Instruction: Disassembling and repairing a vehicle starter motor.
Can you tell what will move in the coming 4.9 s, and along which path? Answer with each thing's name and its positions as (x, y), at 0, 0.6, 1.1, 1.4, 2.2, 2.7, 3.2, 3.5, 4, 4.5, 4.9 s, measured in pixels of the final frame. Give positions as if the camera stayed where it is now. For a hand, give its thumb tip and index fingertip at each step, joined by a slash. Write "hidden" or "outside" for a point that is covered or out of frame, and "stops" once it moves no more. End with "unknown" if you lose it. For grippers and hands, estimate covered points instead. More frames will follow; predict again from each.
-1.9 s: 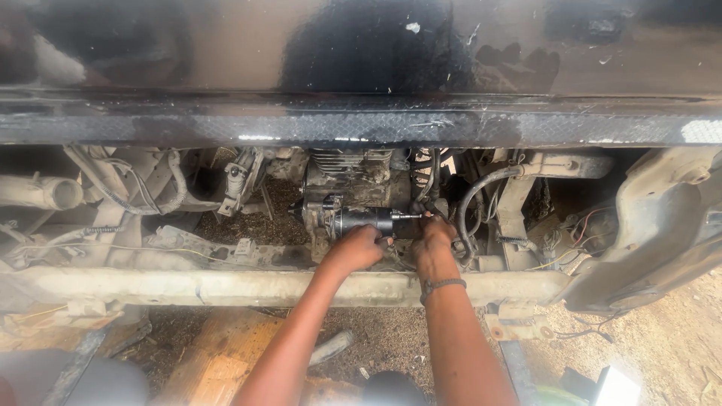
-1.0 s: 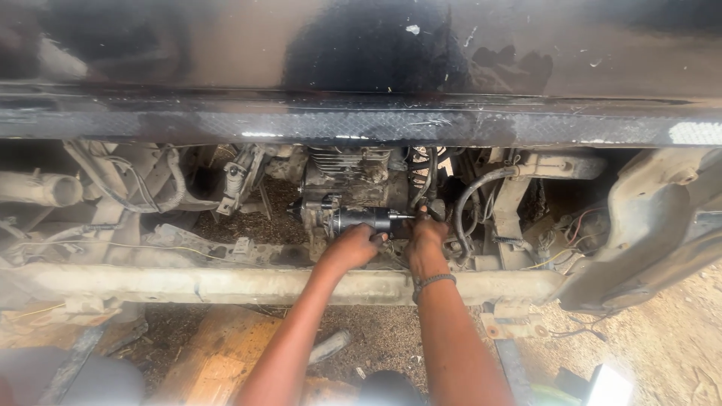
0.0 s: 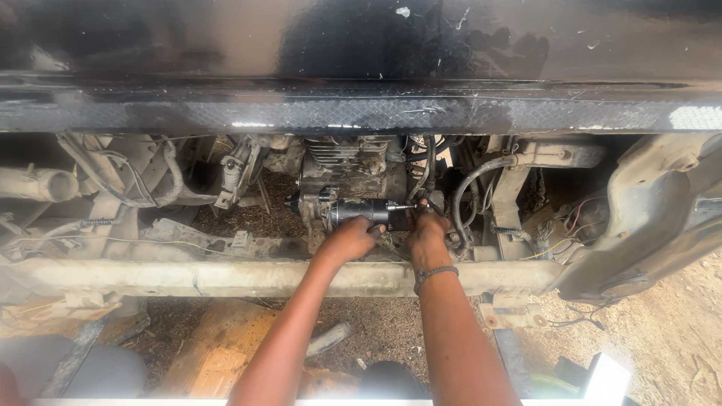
metal socket wrench: (407, 206) (416, 210) (408, 223) (406, 223) (404, 220) (410, 219) (408, 219) (409, 221) (411, 225) stops
starter cable with rubber boot: (380, 231) (381, 228) (382, 231) (382, 231) (381, 232) (391, 220) stops
left hand: (384, 227)/(372, 236) (384, 225)/(371, 234) (384, 226)/(373, 230) (384, 226)/(374, 236) (384, 225)/(374, 233) (364, 226)/(378, 197) (373, 232)/(381, 200) (371, 235)/(383, 200) (381, 233)/(384, 189) stops
right hand: (428, 207)/(427, 206) (427, 209)/(418, 212) (423, 258)/(429, 243) (417, 244)/(427, 240) (420, 207)/(431, 215) (430, 204)/(440, 222) (445, 212)/(446, 227) (438, 212)/(439, 223) (425, 214)/(425, 219) (423, 214)/(428, 218) (419, 215)/(431, 218)

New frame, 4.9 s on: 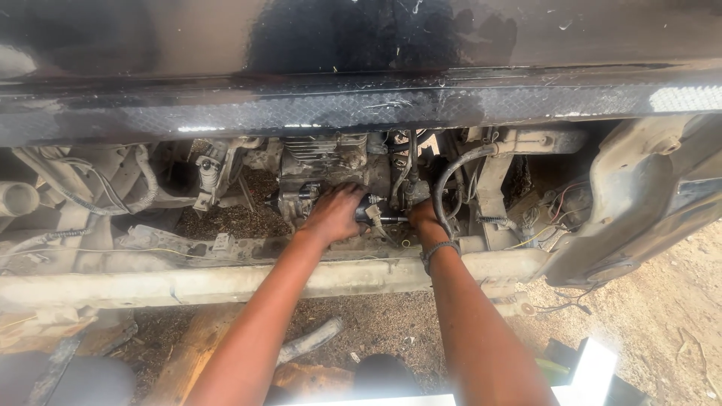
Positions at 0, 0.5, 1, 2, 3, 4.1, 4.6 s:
starter cable with rubber boot: (373, 214) (375, 237) (365, 253) (367, 247) (372, 247) (370, 228) (370, 228)
left hand: (364, 230)/(363, 185) (366, 248)/(368, 247) (361, 263)/(364, 254) (359, 254)/(369, 238) (377, 257)/(379, 244) (384, 224)/(389, 211) (381, 223)/(387, 213)

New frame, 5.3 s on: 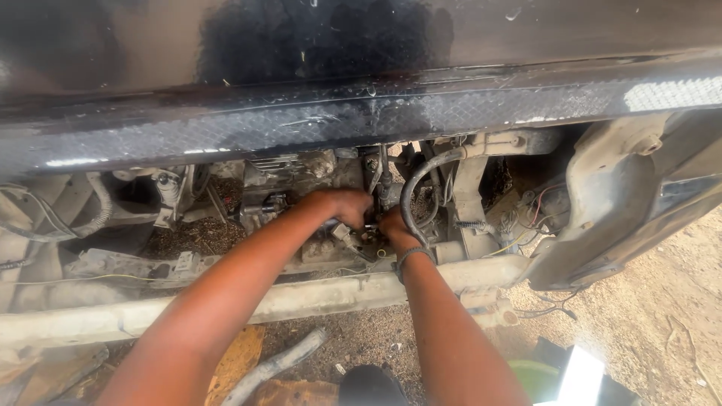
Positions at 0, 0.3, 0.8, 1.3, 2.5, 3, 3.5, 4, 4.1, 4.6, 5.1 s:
right hand: (380, 220)/(388, 222) (377, 210)/(386, 222) (378, 207)/(389, 222) (379, 213)/(391, 225) (376, 220)/(393, 225) (380, 220)/(393, 225) (378, 214)/(395, 222) (377, 216)/(391, 225) (379, 211)/(385, 220) (372, 214)/(373, 219) (375, 209)/(373, 214)

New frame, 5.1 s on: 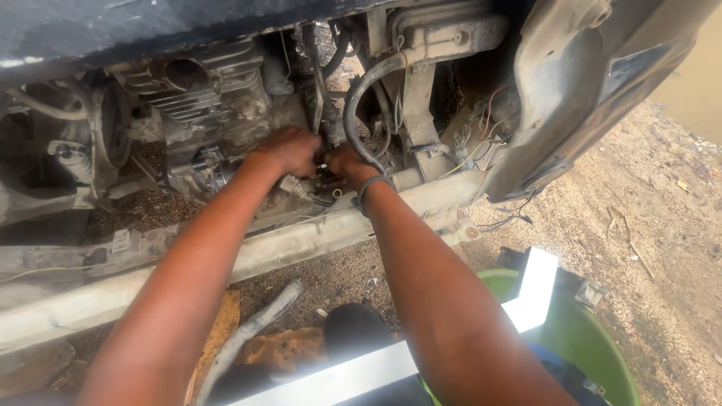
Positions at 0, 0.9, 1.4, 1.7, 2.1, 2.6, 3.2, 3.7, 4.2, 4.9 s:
left hand: (310, 174)/(311, 156) (302, 176)/(306, 165) (297, 159)/(299, 121) (292, 165)/(288, 142) (348, 235)/(356, 195) (307, 152)/(310, 147) (309, 154)/(314, 152) (307, 153)/(310, 147) (310, 150)/(309, 140) (312, 162)/(316, 140)
right hand: (325, 158)/(325, 164) (326, 135)/(317, 141) (334, 152)/(321, 152) (334, 154)/(320, 151) (332, 158)/(324, 157) (332, 182)/(333, 177) (336, 187)/(341, 169) (319, 163)/(328, 174) (326, 162)/(333, 170) (330, 157)/(333, 161)

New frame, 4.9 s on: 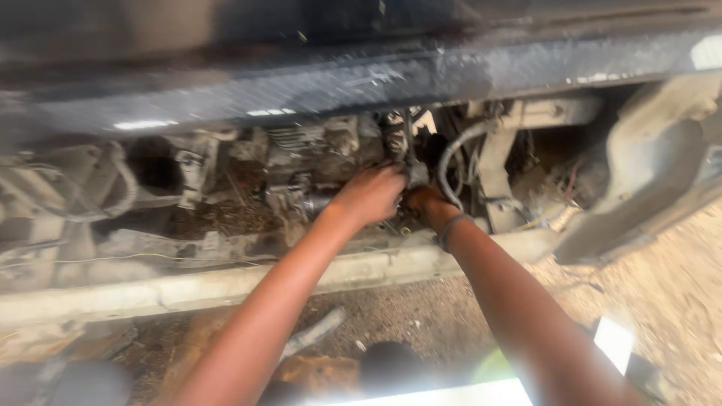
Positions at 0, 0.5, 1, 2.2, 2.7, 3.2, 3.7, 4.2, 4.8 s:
metal socket wrench: hidden hidden hidden hidden hidden (405, 189) (381, 206) (391, 207) (401, 214)
silver ring spanner: hidden hidden hidden outside outside outside hidden hidden (395, 185)
left hand: (393, 203)/(400, 184) (393, 205)/(405, 188) (392, 196)/(401, 187) (378, 206)/(381, 196) (326, 251)/(333, 235) outside outside outside/(111, 399) (413, 187)/(400, 196)
right hand: (399, 200)/(402, 204) (404, 199)/(405, 206) (401, 194)/(397, 198) (390, 194)/(397, 187) unknown

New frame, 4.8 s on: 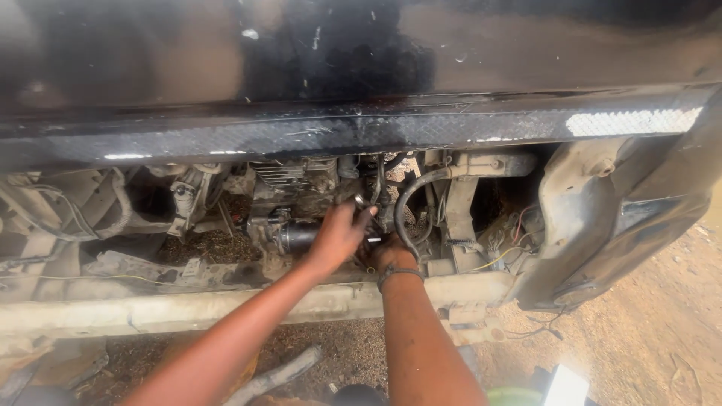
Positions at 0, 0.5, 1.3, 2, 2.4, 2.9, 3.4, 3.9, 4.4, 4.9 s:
silver ring spanner: (362, 210) (397, 228) (381, 184) (383, 193) (397, 240) (395, 244) (379, 188) (382, 186) (376, 198) (381, 255)
left hand: (374, 211)/(365, 219) (394, 233)/(390, 233) (376, 193)/(376, 180) (385, 212)/(380, 200) (382, 251)/(388, 248) (382, 252)/(383, 251) (379, 194)/(371, 161) (387, 195)/(380, 181) (376, 206)/(365, 206) (375, 259)/(374, 257)
right hand: (395, 229)/(374, 228) (398, 225)/(386, 221) (393, 229)/(376, 228) (398, 226)/(373, 232) (400, 240)/(381, 241) (401, 236)/(383, 234) (394, 231)/(373, 234) (387, 232)/(369, 234) (388, 229)/(370, 234) (389, 233)/(375, 232)

